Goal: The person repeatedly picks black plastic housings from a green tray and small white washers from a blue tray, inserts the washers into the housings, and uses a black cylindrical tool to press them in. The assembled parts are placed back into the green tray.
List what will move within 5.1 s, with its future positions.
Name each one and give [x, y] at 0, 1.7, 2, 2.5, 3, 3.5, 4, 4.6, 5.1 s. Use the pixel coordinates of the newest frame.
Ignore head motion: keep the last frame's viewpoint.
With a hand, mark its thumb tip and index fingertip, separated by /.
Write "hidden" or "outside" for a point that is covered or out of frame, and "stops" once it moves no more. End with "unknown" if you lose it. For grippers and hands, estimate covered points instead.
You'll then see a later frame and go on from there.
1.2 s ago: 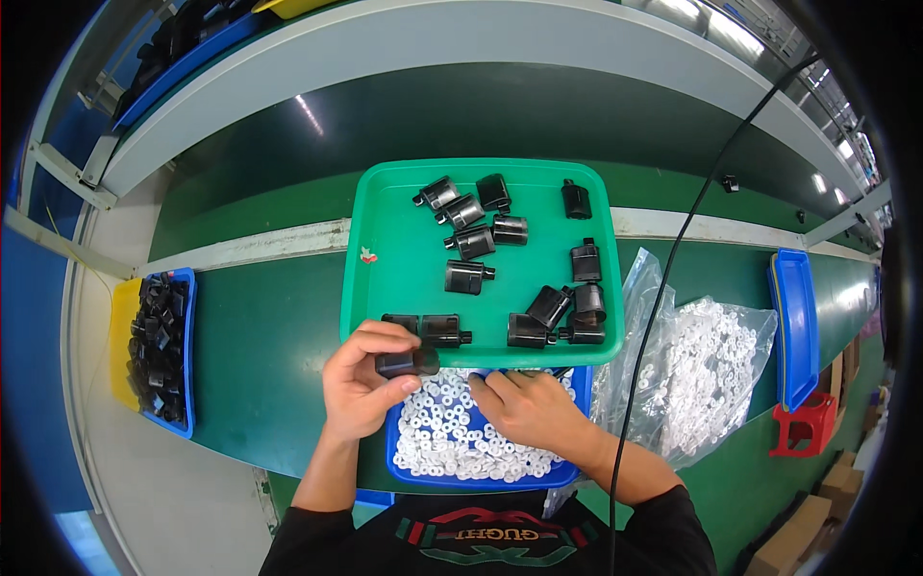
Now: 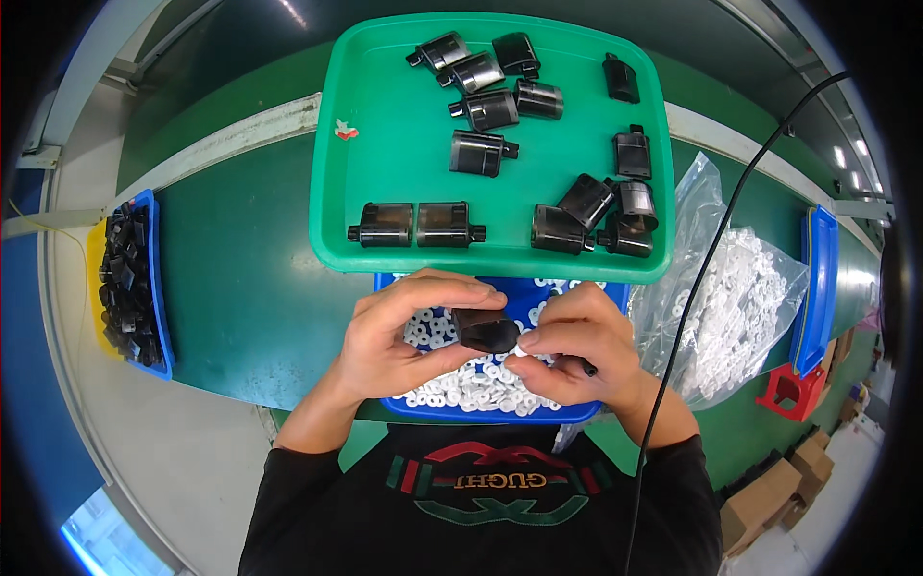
black plastic housing: [486, 331] [496, 357] [481, 350] [480, 350] [482, 349] [485, 351] [479, 354] [485, 343] [478, 346]
black cylindrical pressing tool: [587, 367] [573, 394] [561, 316] [476, 365] hidden hidden hidden [463, 363] [472, 379]
small white washer: [519, 348] hidden [476, 343] hidden hidden hidden hidden hidden hidden
left hand: [481, 353]/[482, 292] [476, 377]/[504, 308] [471, 376]/[493, 339] [488, 377]/[495, 335] [498, 375]/[500, 332] [499, 378]/[501, 335] [503, 377]/[486, 343] [494, 368]/[490, 337] [492, 374]/[480, 339]
right hand: [502, 362]/[520, 336] [502, 375]/[503, 342] [624, 349]/[604, 384] [517, 449]/[578, 457] [480, 445]/[538, 443] [496, 471]/[533, 446] [465, 438]/[524, 432] [482, 431]/[545, 444] [499, 405]/[512, 428]

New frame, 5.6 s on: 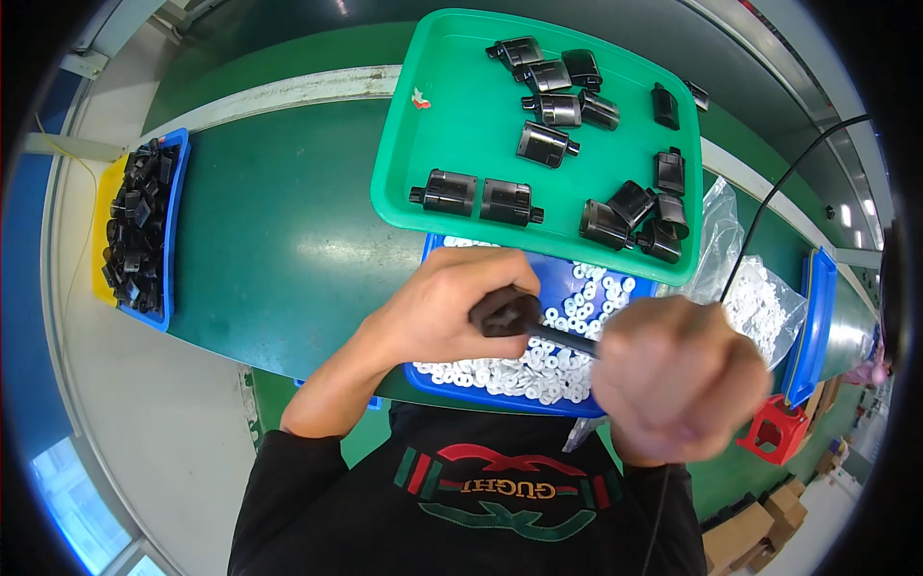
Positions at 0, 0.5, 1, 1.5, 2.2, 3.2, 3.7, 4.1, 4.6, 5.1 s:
black plastic housing: [505, 312] [475, 288] outside outside outside hidden hidden hidden hidden hidden
black plastic housing: [448, 192] [448, 192] [448, 192] [448, 192] [454, 191] [492, 288] [527, 302] stops
black cylindrical pressing tool: [565, 340] [595, 302] [606, 286] [606, 287] [606, 288] [565, 333] [607, 360] [609, 340] [589, 347] [594, 343]
small white washer: hidden hidden hidden hidden hidden [534, 313] [533, 308] [531, 303] [515, 307] [528, 305]
left hand: [521, 330]/[517, 301] [500, 312]/[481, 274] [367, 37]/[341, 18] [394, 24]/outside [466, 216]/[471, 173] [495, 308]/[527, 264] [518, 343]/[543, 257] [519, 341]/[540, 258] [465, 275]/[450, 256] [469, 263]/[455, 259]
right hand: [641, 390]/[662, 403] [522, 330]/[520, 308] [505, 300]/[513, 286] [515, 312]/[515, 296] [521, 316]/[520, 300] [519, 318]/[534, 310] [520, 357]/[545, 325] [520, 340]/[549, 292] [515, 335]/[533, 290] [520, 334]/[536, 287]

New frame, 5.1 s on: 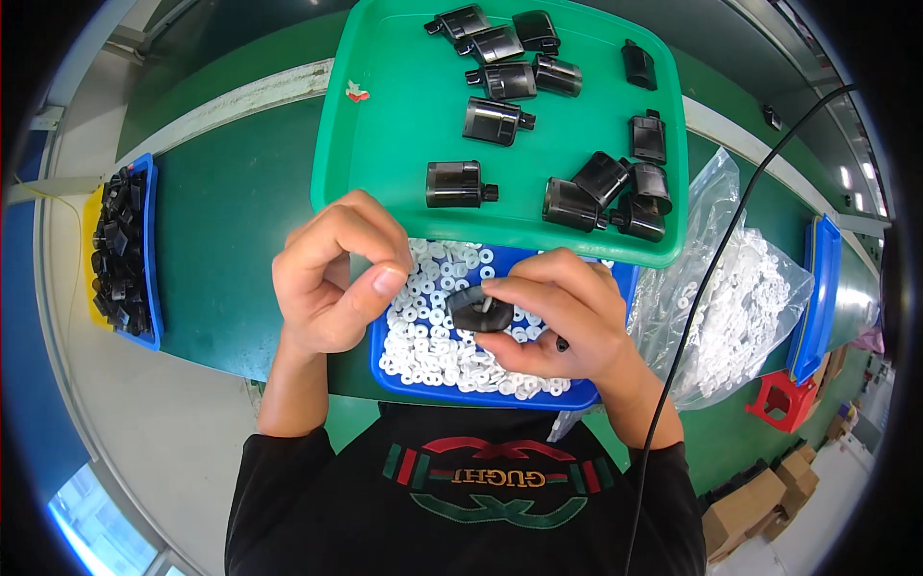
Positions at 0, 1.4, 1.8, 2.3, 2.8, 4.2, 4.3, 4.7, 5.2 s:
black plastic housing: [479, 310] [453, 336] [448, 343] [451, 356] [421, 333] outside outside outside outside
black plastic housing: [460, 23] [460, 23] [460, 23] [460, 23] [460, 23] [460, 23] [460, 23] [456, 37] [432, 95]
black cylindrical pressing tool: [562, 343] hidden hidden hidden [468, 351] [561, 266] [568, 269] stops
left hand: [407, 271]/[393, 267] [486, 350]/[484, 320] [487, 360]/[481, 327] [497, 369]/[499, 335] [466, 330]/[456, 305] outside outside [448, 52]/[472, 27] [435, 114]/[446, 65]
right hand: [484, 333]/[491, 285] [520, 473]/[572, 449] [479, 454]/[540, 449] [505, 423]/[536, 435] [609, 479]/[620, 453] [479, 320]/[476, 304] [484, 316]/[483, 301] [481, 316]/[481, 306] [484, 327]/[484, 323]

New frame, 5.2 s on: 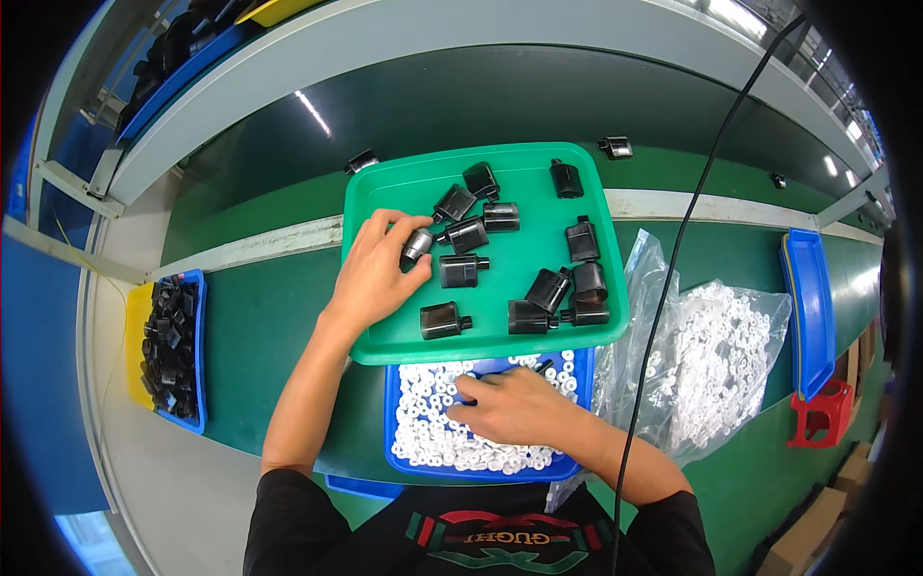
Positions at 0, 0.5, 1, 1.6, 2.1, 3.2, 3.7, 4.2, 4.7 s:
black plastic housing: [415, 246] [420, 232] [412, 246] [401, 257] [435, 361] [461, 398] [461, 391] [473, 405] [445, 409]
black cylindrical pressing tool: [541, 369] [545, 364] [541, 361] [527, 398] [511, 438] [526, 424] [511, 421] [523, 435] [524, 399]
small white washer: hidden hidden hidden hidden [468, 417] hidden hidden [472, 395] [452, 407]
left hand: [421, 259]/[424, 219] [418, 248]/[429, 210] [412, 259]/[425, 225] [404, 276]/[413, 230] [443, 377]/[444, 327] [462, 418]/[459, 359] [463, 432]/[447, 339] [459, 432]/[449, 340] [467, 428]/[470, 386]
right hand: [476, 420]/[476, 417] [480, 412]/[473, 407] [486, 415]/[485, 410] [482, 418]/[477, 408] [482, 427]/[479, 425] [476, 423]/[457, 387] [464, 427]/[465, 366] [477, 424]/[467, 369] [533, 432]/[503, 424]

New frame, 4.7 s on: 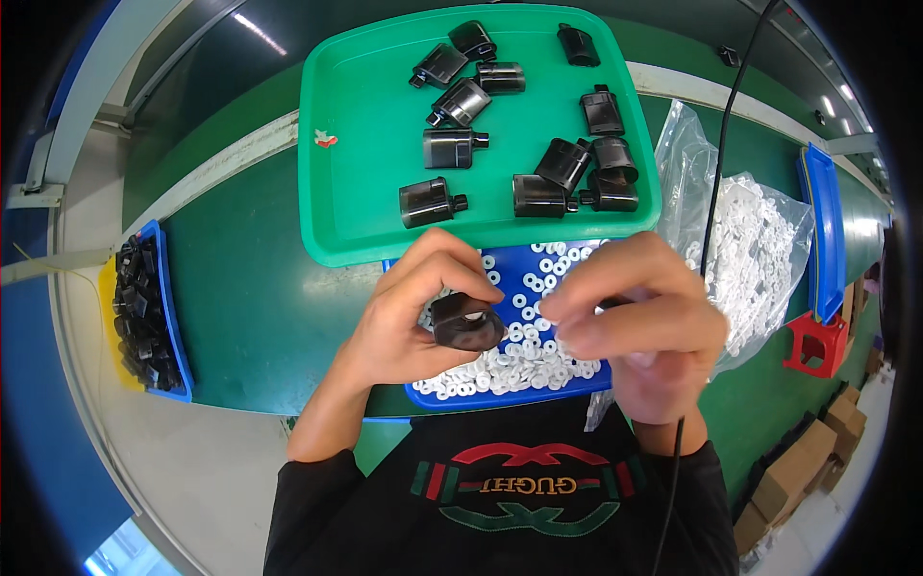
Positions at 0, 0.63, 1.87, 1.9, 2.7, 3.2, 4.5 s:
black plastic housing: [466, 323] [458, 324] [427, 327] [423, 327] [422, 315] [470, 330] [408, 323]
black cylindrical pressing tool: [613, 302] hidden [473, 326] [470, 327] hidden hidden [577, 302]
left hand: [493, 343]/[496, 288] [496, 335]/[497, 294] [477, 330]/[470, 296] [469, 330]/[465, 297] [454, 317]/[446, 291] [494, 339]/[491, 307] [444, 318]/[429, 304]
right hand: [634, 356]/[580, 343] [551, 396]/[569, 414] [586, 384]/[584, 401] [637, 395]/[617, 412] [543, 329]/[538, 331] [544, 420]/[594, 428] [608, 377]/[623, 395]

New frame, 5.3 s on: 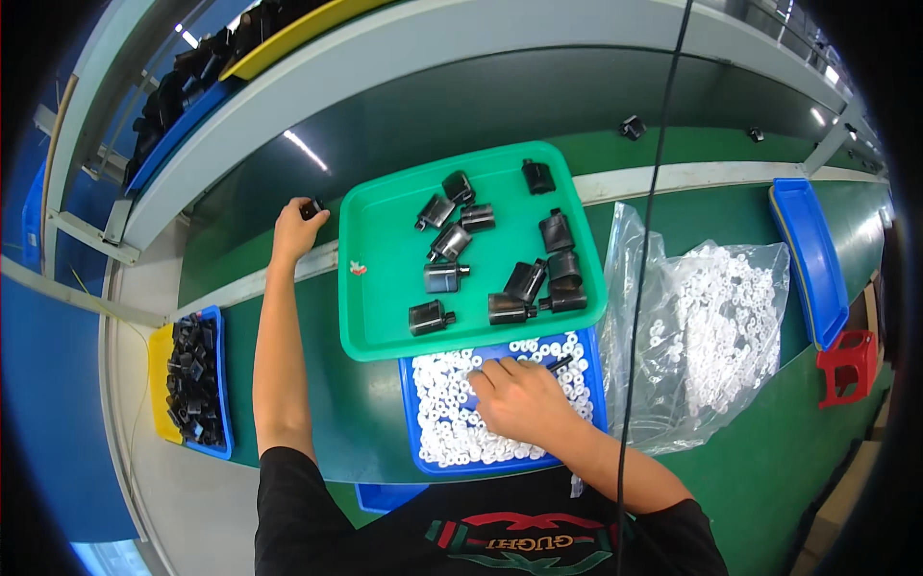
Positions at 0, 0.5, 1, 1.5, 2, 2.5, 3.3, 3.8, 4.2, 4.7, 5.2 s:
black plastic housing: [310, 209] [320, 199] [339, 180] stops
black plastic housing: [436, 213] [436, 213] [426, 226] [426, 358] [416, 393] [437, 388] [432, 397] [421, 398] [429, 407] [444, 409] [464, 399]
black cylindrical pressing tool: [558, 364] [561, 361] [561, 361] [569, 359] [517, 398] [519, 409] hidden hidden hidden hidden [516, 393]
small white washer: hidden hidden hidden hidden [485, 380] [472, 385] [448, 395] [438, 396] hidden hidden hidden
left hand: [326, 211]/[308, 201] [352, 184]/[340, 159] [432, 240]/[433, 209] [434, 389]/[434, 339] [453, 415]/[460, 384] [464, 407]/[465, 350] [464, 414]/[456, 377] [461, 428]/[436, 374] [466, 418]/[437, 374] [478, 428]/[450, 380] [501, 417]/[471, 377]
right hand: [489, 394]/[490, 388] [488, 392]/[479, 375] [487, 394]/[484, 386] [494, 393]/[497, 385] [496, 389]/[499, 383] [473, 410]/[473, 394] [473, 407]/[458, 386] [505, 412]/[501, 395] [509, 407]/[502, 393] [511, 406]/[503, 388] [529, 425]/[547, 430]

